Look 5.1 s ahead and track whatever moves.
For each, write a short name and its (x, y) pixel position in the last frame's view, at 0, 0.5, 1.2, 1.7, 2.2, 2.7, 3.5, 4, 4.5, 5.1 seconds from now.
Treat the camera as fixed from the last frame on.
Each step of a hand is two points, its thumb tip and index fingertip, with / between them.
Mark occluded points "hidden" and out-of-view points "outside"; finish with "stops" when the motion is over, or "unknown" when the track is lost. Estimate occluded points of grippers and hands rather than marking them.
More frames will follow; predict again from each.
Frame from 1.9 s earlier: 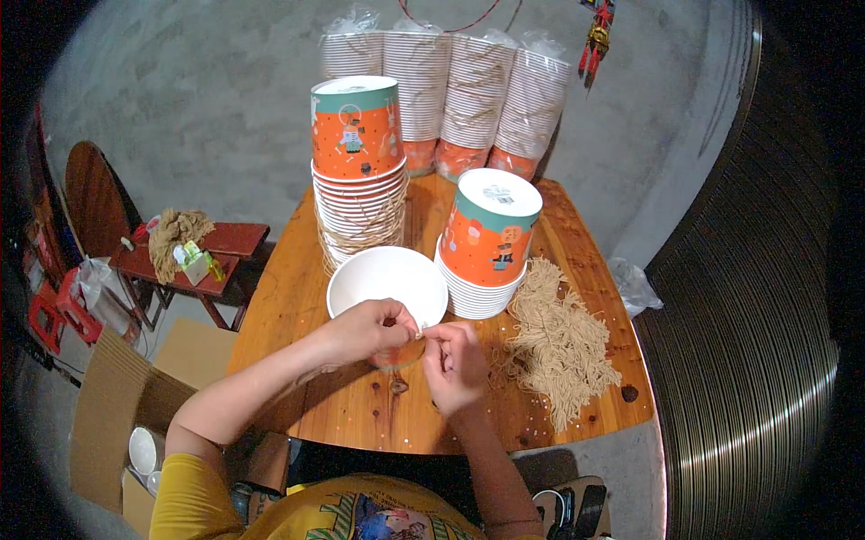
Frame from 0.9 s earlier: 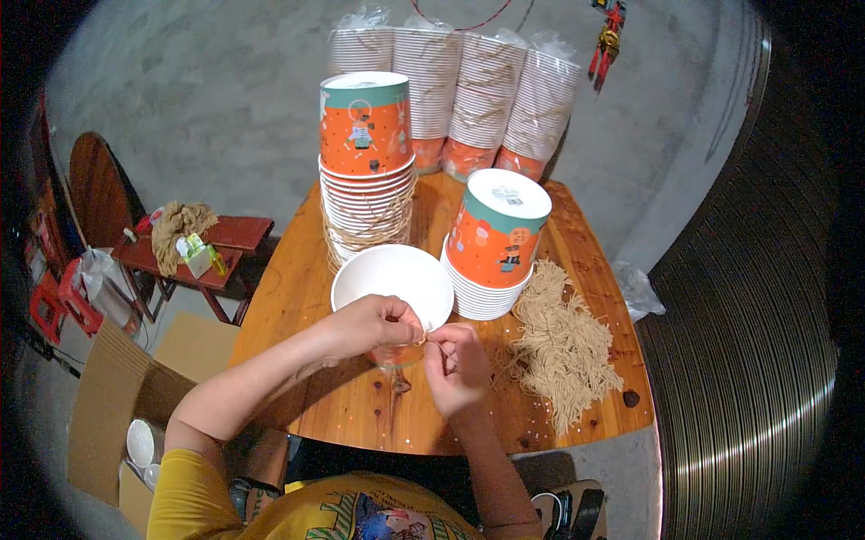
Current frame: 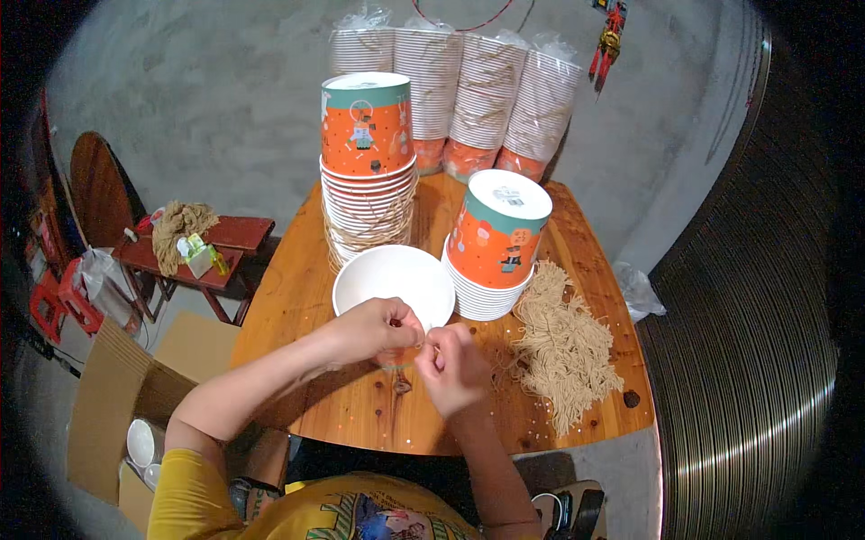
right hand: (427, 346)/(434, 340) (426, 346)/(438, 337) (434, 339)/(442, 335) (437, 341)/(442, 337) (440, 339)/(446, 335) (447, 337)/(451, 333) (434, 338)/(435, 332) (431, 334)/(432, 328) (433, 333)/(429, 322) (430, 340)/(436, 333)

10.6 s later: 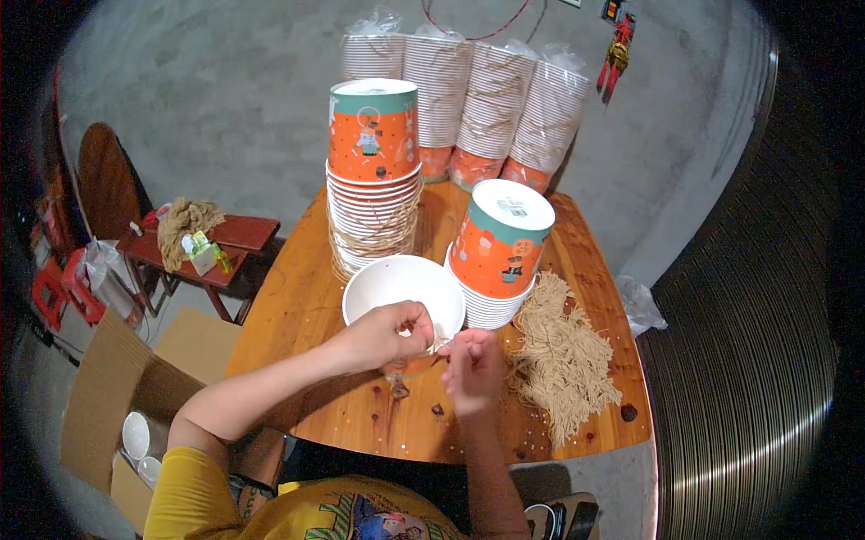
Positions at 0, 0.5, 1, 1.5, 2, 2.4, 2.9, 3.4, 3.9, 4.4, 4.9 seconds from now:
right hand: (460, 337)/(459, 338) (449, 346)/(446, 349) (440, 354)/(436, 347) (434, 355)/(439, 352) (446, 352)/(449, 348) (436, 350)/(439, 344) (439, 354)/(443, 355) (441, 354)/(444, 354) (443, 352)/(446, 354) (459, 349)/(459, 348) (448, 350)/(448, 350)

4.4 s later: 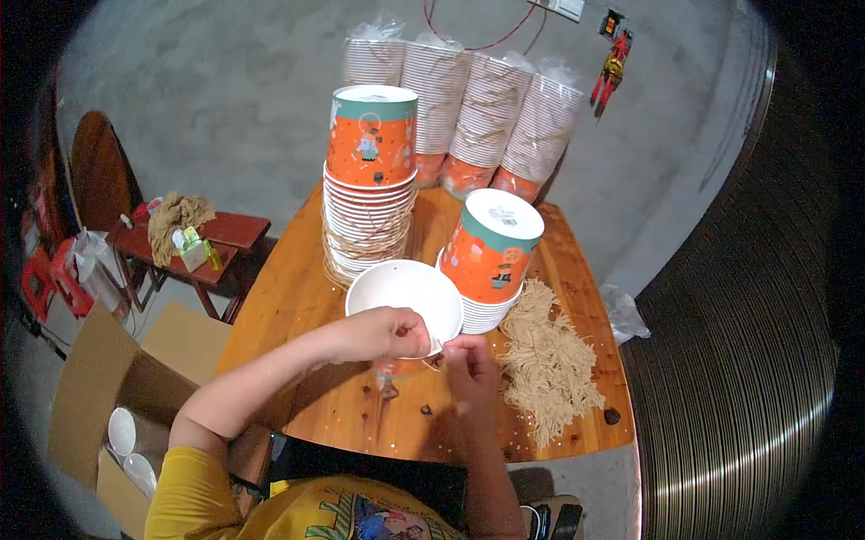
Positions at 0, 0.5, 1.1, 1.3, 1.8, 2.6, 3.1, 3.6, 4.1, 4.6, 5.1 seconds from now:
orange paper bucket with white interior: (403, 308) (401, 308) (406, 310) (405, 311) (409, 315) (409, 310) (418, 317) stops
piece of tan twine: (435, 356) (431, 347) (427, 339) (431, 347) (432, 343) (447, 347) (442, 358) (434, 362) (439, 356) (440, 354) (451, 348)
left hand: (423, 352)/(421, 351) (424, 340)/(420, 342) (422, 334)/(418, 337) (420, 332)/(418, 335) (426, 332)/(426, 334) (440, 350)/(437, 354) (447, 350)/(444, 355) (445, 349)/(447, 352) (442, 346)/(445, 344) stops
right hand: (448, 350)/(448, 350) (438, 351)/(437, 351) (441, 347)/(440, 341) (445, 350)/(445, 352) (446, 354)/(449, 359) (453, 340)/(454, 344) (445, 364)/(457, 364) (445, 369)/(443, 365) (444, 365)/(446, 360) (448, 355)/(455, 358) (444, 352)/(454, 356)

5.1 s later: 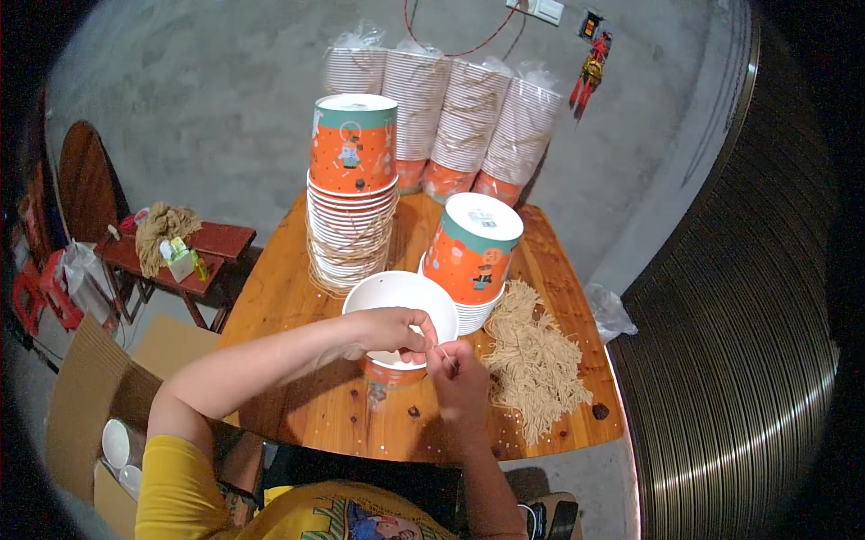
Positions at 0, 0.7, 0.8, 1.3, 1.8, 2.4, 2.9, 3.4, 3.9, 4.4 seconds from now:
right hand: (429, 354)/(439, 357) (438, 351)/(441, 350) (437, 351)/(442, 351) (437, 352)/(444, 354) (444, 355)/(449, 357) (444, 357)/(444, 359) (442, 358)/(444, 360) (439, 362)/(440, 364) (447, 353)/(447, 354) (448, 357)/(451, 350)

